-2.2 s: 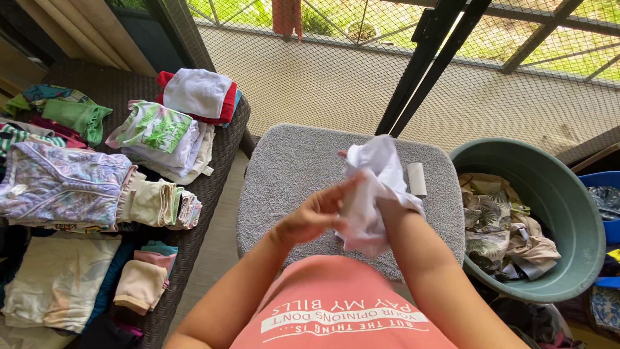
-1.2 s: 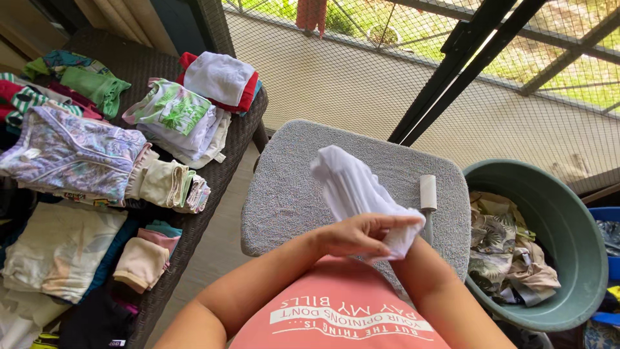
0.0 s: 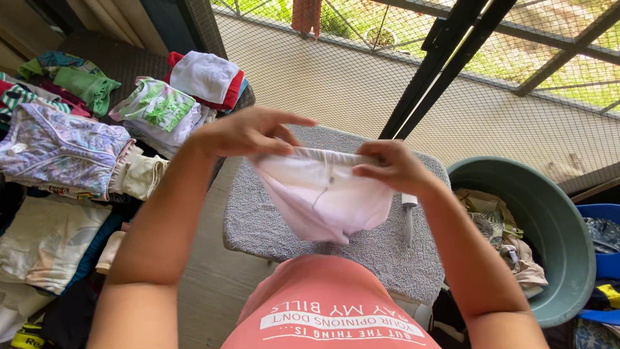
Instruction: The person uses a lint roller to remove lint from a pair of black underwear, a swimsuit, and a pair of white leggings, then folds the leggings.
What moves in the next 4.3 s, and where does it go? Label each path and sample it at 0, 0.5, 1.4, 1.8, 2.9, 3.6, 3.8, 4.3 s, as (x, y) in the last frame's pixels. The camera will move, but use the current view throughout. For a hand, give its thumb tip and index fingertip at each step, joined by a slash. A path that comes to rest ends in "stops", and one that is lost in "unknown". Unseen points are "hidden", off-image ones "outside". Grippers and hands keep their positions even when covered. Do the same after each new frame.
white leggings: (325, 194) (361, 141) (327, 188) stops
lint roller with gray handle: (409, 203) (409, 203) (409, 203) (409, 203) (406, 145) (381, 161) (338, 224) (311, 215)
left hand: (288, 153)/(309, 132) (303, 83)/(297, 82) (260, 217)/(257, 216) (268, 221)/(273, 211) (331, 279)/(342, 248) (324, 275)/(331, 236) (315, 273)/(319, 234) (302, 267)/(306, 228)
right hand: (358, 171)/(358, 162) (441, 96)/(449, 99) (345, 260)/(346, 254) (349, 251)/(347, 245) (415, 175)/(411, 169) (401, 192)/(394, 184) (371, 240)/(359, 232) (347, 222)/(338, 214)

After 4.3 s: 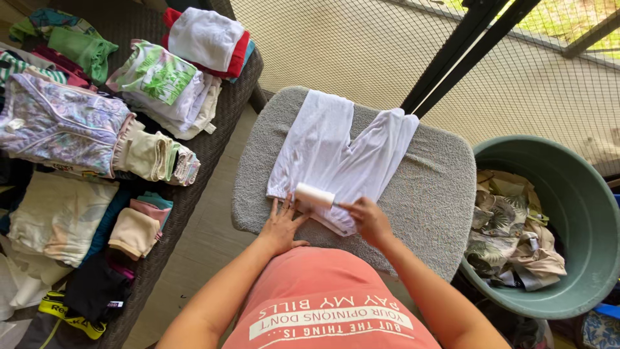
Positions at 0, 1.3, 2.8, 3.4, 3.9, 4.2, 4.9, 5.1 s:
white leggings: (337, 163) (337, 163) (347, 146) (467, 59) (370, 156) (357, 164) stops
lint roller with gray handle: (320, 198) (295, 166) (418, 182) (487, 203) (454, 206) (368, 205) (403, 206) (461, 212)
left hand: (308, 248)/(314, 209) (291, 233)/(299, 200) (325, 154)/(314, 153) (485, 41)/(479, 1) (332, 187)/(322, 141) (307, 203)/(297, 160) (302, 187)/(295, 185) (299, 182)/(296, 182)
right hand: (356, 206)/(347, 198) (327, 178)/(318, 170) (404, 213)/(406, 208) (454, 226)/(458, 221) (437, 235)/(441, 228) (383, 243)/(383, 224) (401, 237)/(403, 236) (440, 238)/(449, 234)

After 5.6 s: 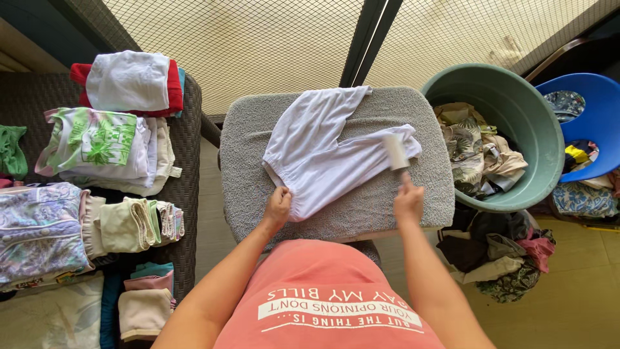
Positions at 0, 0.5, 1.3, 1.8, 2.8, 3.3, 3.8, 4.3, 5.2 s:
white leggings: (331, 152) (328, 157) (333, 157) (328, 170) (326, 136) (383, 94) (407, 77) (322, 143) (327, 141)
lint roller with gray handle: (397, 157) (306, 170) (344, 138) (334, 131) (414, 108) (447, 133) (490, 131) (378, 154) (448, 124)
left hand: (289, 194)/(292, 194) (296, 188)/(283, 169) (296, 180)/(281, 167) (281, 222)/(266, 199) (267, 137)/(273, 139) (416, 79)/(407, 30) (347, 109)/(316, 50) (294, 197)/(281, 168) (293, 178)/(279, 154)
right hand: (402, 186)/(405, 177) (333, 192)/(328, 179) (358, 171)/(357, 157) (359, 152)/(351, 143) (416, 141)/(418, 127) (437, 171)/(440, 158) (467, 170)/(475, 157) (399, 184)/(389, 164) (438, 161)/(442, 145)

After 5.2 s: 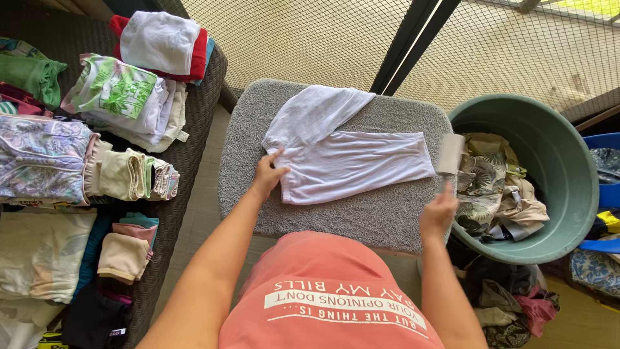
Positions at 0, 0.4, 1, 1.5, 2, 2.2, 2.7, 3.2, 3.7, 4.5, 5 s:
white leggings: (331, 145) (331, 152) (322, 160) (327, 163) (330, 154) (331, 154) (331, 156) (319, 188) (318, 165) (301, 155) (341, 148)
lint roller with gray handle: (449, 159) (301, 152) (323, 120) (420, 99) (439, 134) stops
left hand: (289, 172)/(283, 147) (288, 189)/(270, 154) (280, 206)/(257, 175) (288, 216)/(276, 187) (281, 195)/(285, 186) (282, 198)/(287, 185) (282, 204)/(284, 197) (269, 238)/(270, 238) (260, 202)/(257, 204) (225, 189)/(225, 186) (239, 129)/(229, 106)
right hand: (435, 193)/(444, 178) (332, 184)/(322, 166) (347, 151)/(339, 138) (419, 141)/(425, 123) (418, 181)/(430, 176) (417, 180)/(426, 181) (436, 179)/(437, 167) (441, 206)/(438, 199) (392, 110)/(389, 105) (364, 92)/(363, 88) (450, 156)/(452, 141)

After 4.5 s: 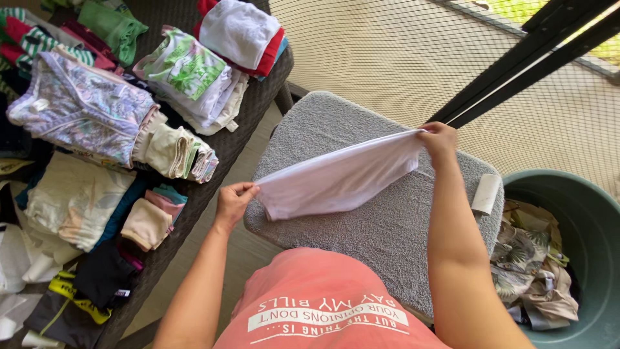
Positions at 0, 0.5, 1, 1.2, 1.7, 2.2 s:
white leggings: (339, 177) (384, 187) (369, 188) (370, 189) (359, 184) (361, 185)
left hand: (259, 189)/(259, 186) (292, 142)/(289, 118) (317, 162)/(293, 148) (316, 168)/(300, 154) (288, 162)/(297, 141) (321, 184)/(322, 158)
right hand: (419, 134)/(419, 130) (494, 228)/(500, 213) (430, 212)/(448, 201) (364, 244)/(378, 216) (343, 224)/(344, 205) (354, 190)/(351, 183)

